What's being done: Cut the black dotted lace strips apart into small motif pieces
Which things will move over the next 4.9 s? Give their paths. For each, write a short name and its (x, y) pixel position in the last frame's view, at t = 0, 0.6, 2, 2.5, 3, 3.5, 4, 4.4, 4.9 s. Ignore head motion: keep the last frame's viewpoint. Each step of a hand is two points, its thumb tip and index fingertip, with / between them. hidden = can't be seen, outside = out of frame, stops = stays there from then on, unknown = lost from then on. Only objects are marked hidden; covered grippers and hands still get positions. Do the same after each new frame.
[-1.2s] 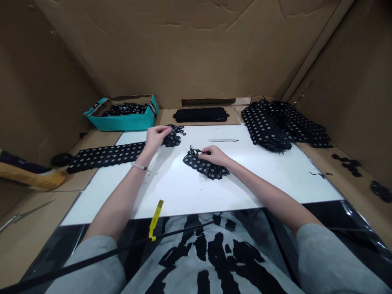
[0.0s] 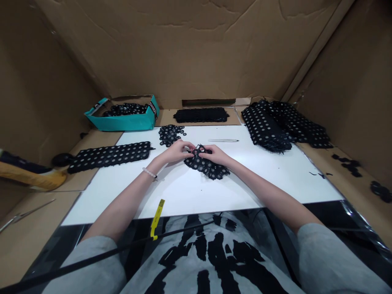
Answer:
left hand: (194, 155)/(195, 151) (194, 154)/(194, 151) (181, 135)/(182, 136) (179, 135)/(179, 132) (180, 135)/(183, 138) (192, 144)/(190, 141) (176, 133)/(177, 137) (194, 145)/(192, 141) (201, 153)/(199, 150)

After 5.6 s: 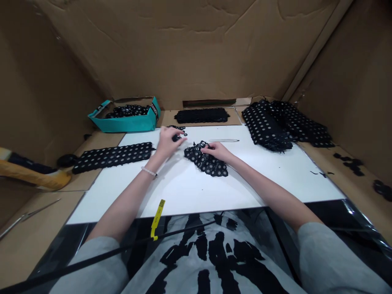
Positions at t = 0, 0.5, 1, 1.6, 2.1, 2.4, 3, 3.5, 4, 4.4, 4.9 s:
black perforated lace strip: (205, 160) (203, 158) (206, 160) (207, 161) (200, 155) (203, 158) (201, 156) (199, 156) (196, 152) (200, 152) (195, 150)
left hand: (186, 141)/(184, 138) (180, 136)/(181, 138) (201, 151)/(200, 150) (200, 150)/(200, 146) (176, 135)/(176, 131) (201, 151)/(200, 149) (195, 147)/(194, 142) (201, 151)/(200, 149) (183, 137)/(183, 134) (202, 151)/(199, 149) (187, 139)/(187, 140)

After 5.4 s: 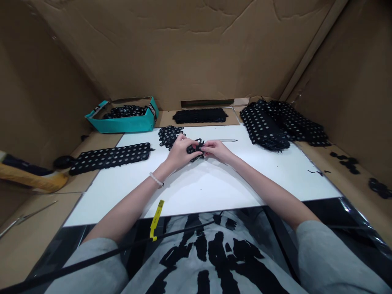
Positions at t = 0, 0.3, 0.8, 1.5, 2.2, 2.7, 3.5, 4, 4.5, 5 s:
left hand: (199, 150)/(197, 146) (199, 148)/(193, 141) (178, 133)/(178, 135) (201, 154)/(197, 152) (198, 148)/(196, 147) (184, 142)/(182, 138) (195, 151)/(198, 150) (171, 135)/(174, 137) (200, 151)/(199, 150) (181, 136)/(181, 139)

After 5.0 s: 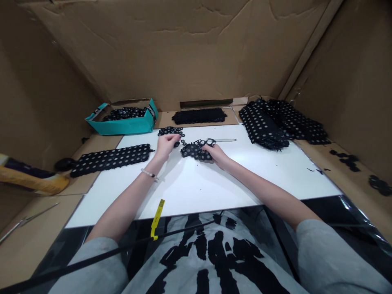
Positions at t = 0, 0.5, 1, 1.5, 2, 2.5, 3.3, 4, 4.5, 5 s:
left hand: (180, 136)/(181, 140) (201, 154)/(198, 150) (199, 151)/(197, 152) (178, 139)/(179, 138) (197, 150)/(196, 149) (175, 139)/(175, 138) (179, 139)/(180, 138) (191, 144)/(190, 144) (195, 150)/(192, 147) (175, 137)/(175, 138)
right hand: (201, 148)/(203, 150) (203, 150)/(206, 143) (200, 153)/(203, 146) (204, 153)/(206, 146) (205, 154)/(204, 142) (205, 151)/(206, 146) (203, 151)/(204, 147) (202, 151)/(202, 143) (205, 152)/(201, 142) (208, 152)/(204, 144)

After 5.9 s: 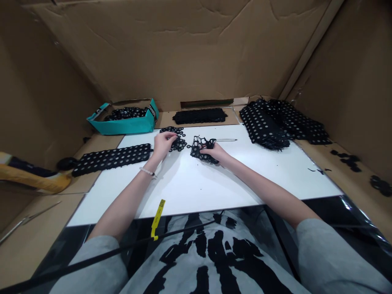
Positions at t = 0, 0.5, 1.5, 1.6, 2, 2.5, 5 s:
left hand: (180, 138)/(179, 139) (200, 151)/(197, 148) (196, 149)/(196, 146) (195, 149)/(196, 144) (193, 146)/(196, 149) (181, 139)/(179, 138) (183, 148)/(185, 141)

